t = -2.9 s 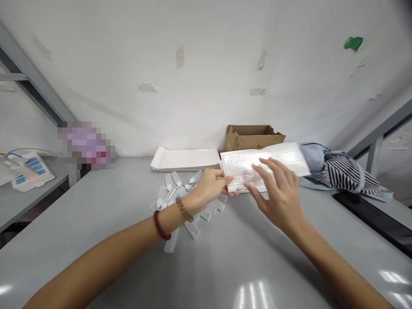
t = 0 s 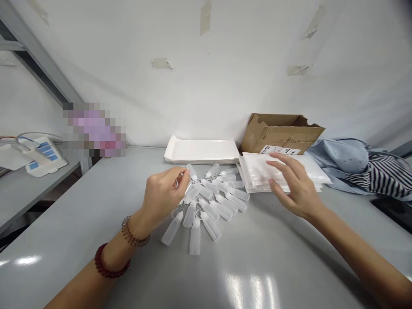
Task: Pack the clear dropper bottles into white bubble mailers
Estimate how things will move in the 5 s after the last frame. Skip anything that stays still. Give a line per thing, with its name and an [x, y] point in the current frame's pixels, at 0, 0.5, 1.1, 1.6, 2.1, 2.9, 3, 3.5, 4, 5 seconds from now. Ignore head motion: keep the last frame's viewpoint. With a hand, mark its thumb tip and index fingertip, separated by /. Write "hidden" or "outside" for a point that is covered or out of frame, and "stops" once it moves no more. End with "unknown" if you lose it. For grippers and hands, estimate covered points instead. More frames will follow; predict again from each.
white bubble mailer: [202, 149] [202, 149] [202, 149] [199, 147] [194, 140] [250, 188] [251, 194] [277, 241] [285, 225] [287, 232]
clear dropper bottle: hidden hidden hidden hidden hidden hidden hidden [185, 191] [187, 189] [237, 226]
left hand: [186, 172]/[186, 180] [183, 167]/[183, 172] [171, 162]/[172, 168] [171, 162]/[172, 169] [154, 154]/[155, 153] [205, 190]/[212, 183] [212, 199]/[217, 192] [230, 240]/[210, 240] [194, 190]/[189, 191] [235, 232]/[244, 224]
right hand: [268, 178]/[262, 161] [212, 159]/[211, 156] [208, 159]/[208, 153] [206, 159]/[207, 155] [201, 146]/[196, 144] [271, 201]/[261, 184] [265, 205]/[248, 186] [251, 258]/[226, 219] [258, 227]/[242, 194] [246, 231]/[235, 198]

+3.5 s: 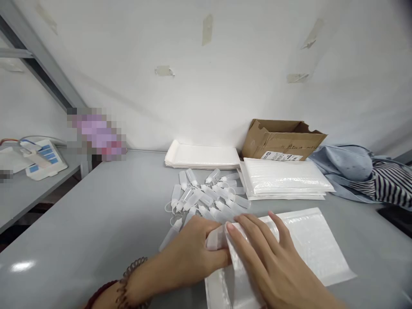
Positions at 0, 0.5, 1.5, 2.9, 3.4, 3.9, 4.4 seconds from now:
white bubble mailer: [280, 256] [289, 238] [290, 245] [285, 244] [285, 242] [283, 246] [280, 249]
clear dropper bottle: [185, 198] [186, 196] [238, 238] hidden hidden hidden hidden
clear dropper bottle: hidden hidden hidden [207, 218] [203, 218] [211, 232] [219, 236]
left hand: [231, 252]/[210, 253] [193, 197]/[188, 198] [236, 244]/[245, 236] [207, 223]/[204, 221] [203, 224]/[208, 221] [220, 236]/[221, 231] [228, 247]/[232, 229]
right hand: [253, 272]/[226, 229] [260, 238]/[243, 202] [247, 242]/[236, 207] [248, 239]/[235, 207] [249, 239]/[237, 206] [247, 244]/[235, 208] [248, 244]/[235, 208]

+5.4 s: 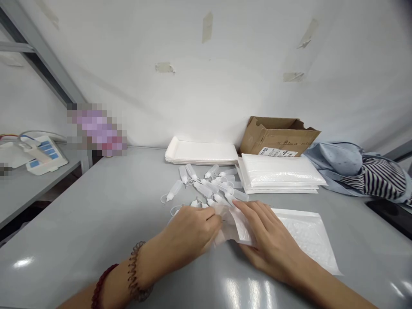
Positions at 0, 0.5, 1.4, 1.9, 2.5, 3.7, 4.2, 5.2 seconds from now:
white bubble mailer: [276, 236] [276, 239] [274, 234] [272, 235] [277, 243] [278, 245] [275, 243] [279, 250]
clear dropper bottle: [174, 190] [174, 190] [176, 187] [221, 224] hidden hidden hidden hidden
left hand: [216, 224]/[210, 234] [222, 235]/[219, 244] [170, 193]/[164, 200] [215, 233]/[213, 233] [220, 246]/[232, 256] [216, 215]/[228, 213] [219, 218]/[201, 231] [217, 234]/[205, 247]
right hand: [245, 232]/[232, 204] [243, 238]/[229, 211] [236, 250]/[227, 202] [244, 246]/[227, 207] [243, 247]/[226, 209] [244, 241]/[233, 208] [235, 251]/[243, 228] [238, 245]/[241, 254]

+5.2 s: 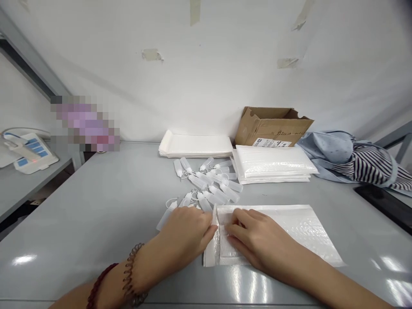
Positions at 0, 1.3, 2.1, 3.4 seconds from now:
white bubble mailer: [270, 235] [281, 232] [298, 227] [282, 155]
left hand: [212, 223]/[200, 236] [226, 280]/[223, 297] [242, 260]/[242, 223] [245, 157]/[241, 156]
right hand: [232, 233]/[235, 241] [228, 219]/[225, 222] [251, 232]/[233, 229] [291, 170]/[277, 152]

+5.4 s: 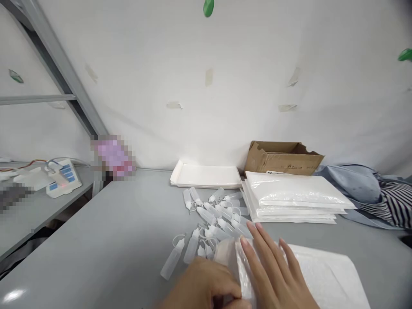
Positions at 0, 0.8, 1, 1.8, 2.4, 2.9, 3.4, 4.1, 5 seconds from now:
white bubble mailer: [296, 279] [301, 304] [299, 303] [296, 299] [295, 301] [294, 297] [294, 298] [299, 308] [289, 299]
clear dropper bottle: [172, 260] [172, 260] [165, 268] [181, 241] [226, 270] [228, 279] [231, 282] hidden hidden
clear dropper bottle: [191, 246] [191, 246] [191, 246] [190, 235] [223, 278] [228, 285] [231, 289] hidden hidden
clear dropper bottle: [203, 273] [203, 273] [203, 273] [203, 273] hidden hidden hidden [204, 268] [222, 301]
left hand: [250, 306]/outside [184, 235]/[183, 230] [180, 254]/[180, 244] [191, 248]/[186, 247] [225, 268]/[220, 260] [211, 273]/[222, 257] [217, 283]/[211, 301] [208, 262]/[217, 267] outside/[216, 308]

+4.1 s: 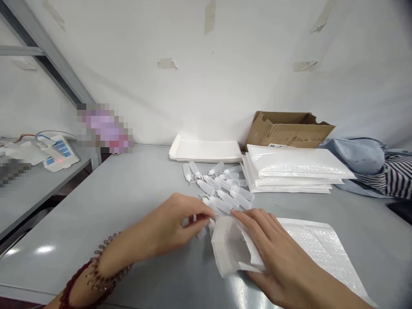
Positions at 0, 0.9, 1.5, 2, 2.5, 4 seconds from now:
white bubble mailer: [290, 255] [282, 247] [286, 252] [292, 255] [300, 265] [299, 240]
clear dropper bottle: [205, 227] [220, 250] hidden hidden hidden hidden
clear dropper bottle: hidden hidden [213, 227] [213, 227] [213, 227] [212, 246]
left hand: [208, 222]/[217, 226] [218, 268]/[215, 255] [241, 269]/[246, 279] [240, 268]/[246, 273] [232, 258]/[232, 278] [220, 261]/[223, 249]
right hand: [251, 260]/[229, 217] [259, 263]/[233, 214] [247, 270]/[227, 223] [251, 269]/[227, 219] [253, 278]/[225, 222] [270, 249]/[249, 195]

